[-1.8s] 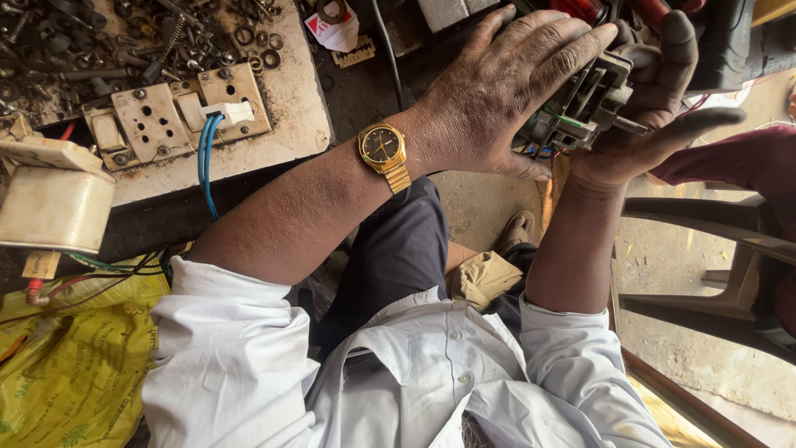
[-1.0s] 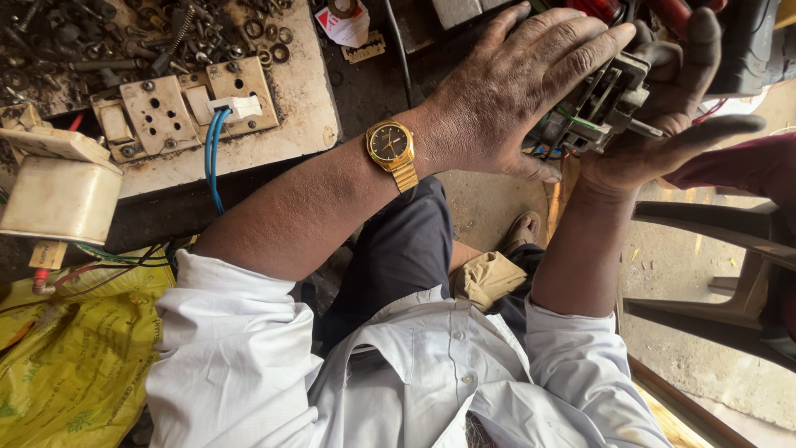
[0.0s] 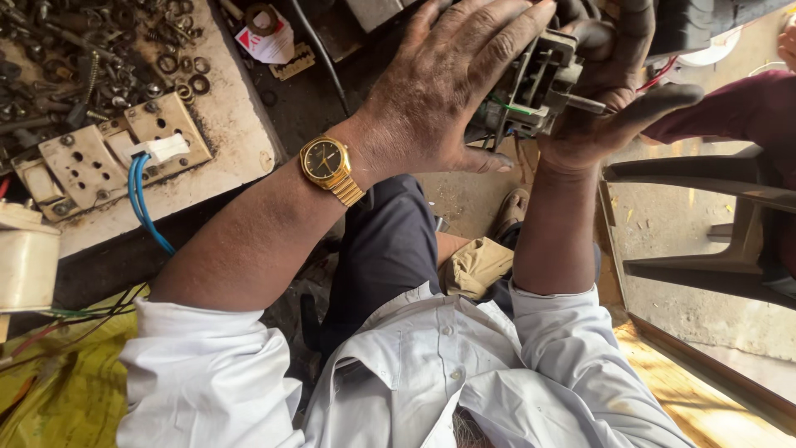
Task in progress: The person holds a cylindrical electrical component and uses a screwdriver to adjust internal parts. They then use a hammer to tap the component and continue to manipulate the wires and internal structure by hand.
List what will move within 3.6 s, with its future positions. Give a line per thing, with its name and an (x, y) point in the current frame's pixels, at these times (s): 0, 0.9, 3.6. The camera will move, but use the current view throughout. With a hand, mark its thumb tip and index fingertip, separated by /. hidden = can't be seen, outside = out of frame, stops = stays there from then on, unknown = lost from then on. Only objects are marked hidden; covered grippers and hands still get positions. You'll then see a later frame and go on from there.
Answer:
electric motor with loose wires: (532, 85) (524, 84) (471, 116)
left hand: (499, 179)/(538, 17) (499, 121)/(526, 12) unknown
right hand: (694, 102)/outside (685, 90)/outside (412, 158)/(512, 158)

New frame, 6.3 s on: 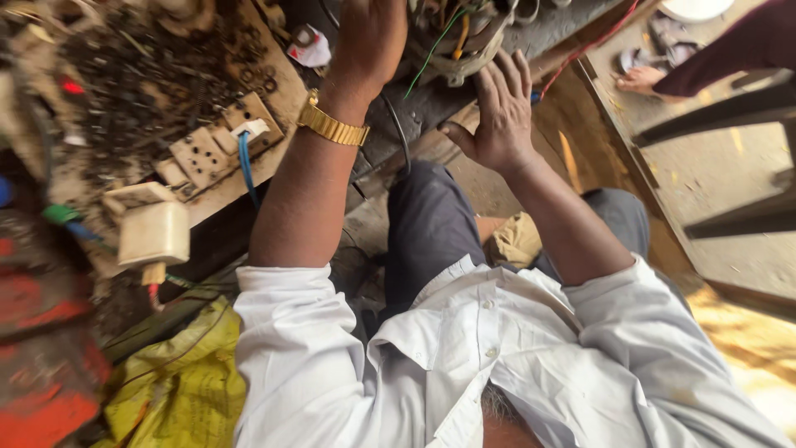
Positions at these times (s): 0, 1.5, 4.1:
electric motor with loose wires: (458, 31) (457, 35) (433, 76)
left hand: outside (417, 44)/outside (459, 90)/(396, 39)
right hand: (438, 124)/(477, 53) (463, 155)/(483, 73) (566, 123)/(558, 101)

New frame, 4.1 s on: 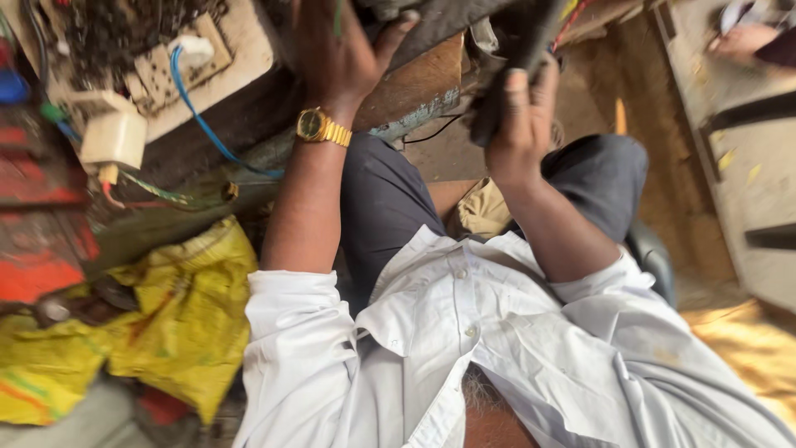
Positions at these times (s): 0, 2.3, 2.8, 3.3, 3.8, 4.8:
electric motor with loose wires: (379, 7) hidden hidden (389, 3) outside outside
black-handled hammer: (520, 62) (437, 88) (447, 98) (527, 78) (530, 45) (527, 19)
right hand: (519, 75)/(522, 49) (439, 94)/(443, 75) (455, 79)/(450, 76) (515, 106)/(537, 66) (517, 85)/(535, 40) (505, 53)/(539, 7)

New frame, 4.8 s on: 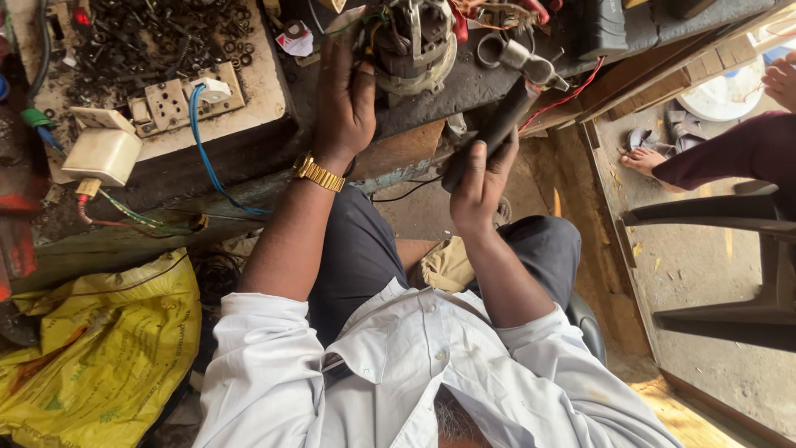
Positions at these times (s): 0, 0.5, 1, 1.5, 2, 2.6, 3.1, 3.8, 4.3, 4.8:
electric motor with loose wires: (413, 47) (401, 49) (403, 55) (405, 55) (391, 44) (410, 26) (413, 22) (405, 37) (410, 43) (406, 51)
black-handled hammer: (500, 122) (535, 46) (501, 25) (493, 36) (501, 38) (511, 73) (485, 69) (510, 101) (519, 142) (510, 150)
left hand: (366, 66)/(357, 17) (346, 45)/(362, 17) (353, 79)/(341, 10) (432, 110)/(348, 28) (385, 89)/(351, 20) (386, 68)/(367, 6) (385, 64)/(375, 1) (380, 66)/(369, 9) (430, 99)/(356, 18) (439, 96)/(356, 34)
right hand: (482, 145)/(509, 115) (520, 56)/(565, 18) (483, 51)/(515, 3) (479, 48)/(513, 3) (483, 65)/(511, 22) (499, 107)/(509, 70) (481, 97)/(487, 61) (504, 130)/(502, 105) (510, 173)/(518, 141) (498, 189)/(510, 153)

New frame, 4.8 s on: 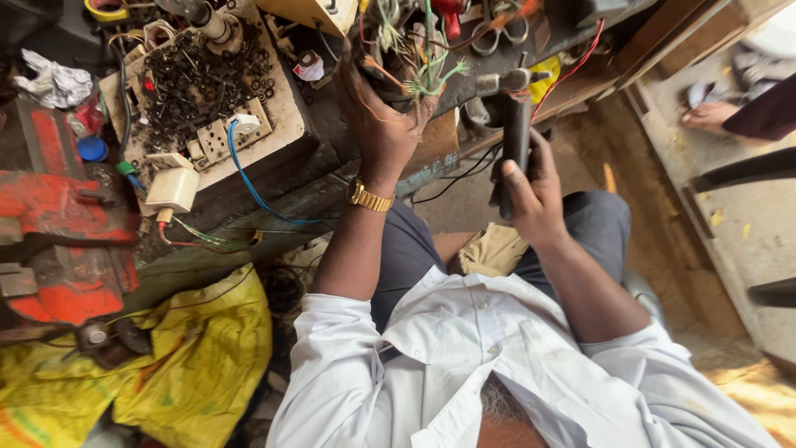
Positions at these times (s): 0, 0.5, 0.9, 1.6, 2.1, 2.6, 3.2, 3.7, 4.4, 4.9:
electric motor with loose wires: (398, 56) (397, 56) (369, 55) (360, 58) (352, 57) (399, 60) (412, 27) (416, 25) stops
black-handled hammer: (516, 127) (518, 128) (483, 89) (496, 85) (480, 68) (534, 70) outside outside outside outside
left hand: (438, 90)/(351, 52) (385, 108)/(347, 49) (395, 108)/(371, 83) (391, 108)/(350, 67) (382, 109)/(341, 71) (421, 102)/(408, 67) (443, 85)/(402, 33) (445, 92)/(405, 46) (434, 84)/(410, 57) (428, 75)/(400, 50)
right hand: (508, 166)/(519, 130) (510, 162)/(522, 125) (465, 128)/(475, 93) (466, 109)/(474, 73) (456, 101)/(481, 60) (510, 105)/(541, 67) outside outside outside outside

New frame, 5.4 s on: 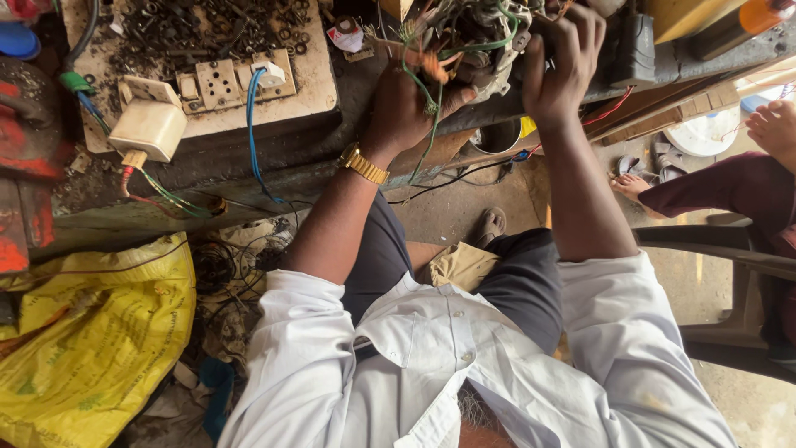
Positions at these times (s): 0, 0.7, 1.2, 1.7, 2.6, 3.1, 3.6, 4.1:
electric motor with loose wires: (473, 44) (491, 59) (480, 53) (474, 51) (462, 62) (466, 53) (479, 58) (476, 59)
left hand: (475, 99)/(448, 80) (477, 114)/(448, 65) (480, 111)/(425, 16) (481, 108)/(420, 5) (430, 167)/(423, 143) (483, 70)/(488, 35) (389, 20)/(385, 12) (311, 107)/(311, 96)
right hand: (533, 35)/(542, 18) (485, 84)/(510, 45) (491, 87)/(516, 42) (493, 91)/(517, 37) (461, 100)/(504, 43) (458, 99)/(503, 38) stops

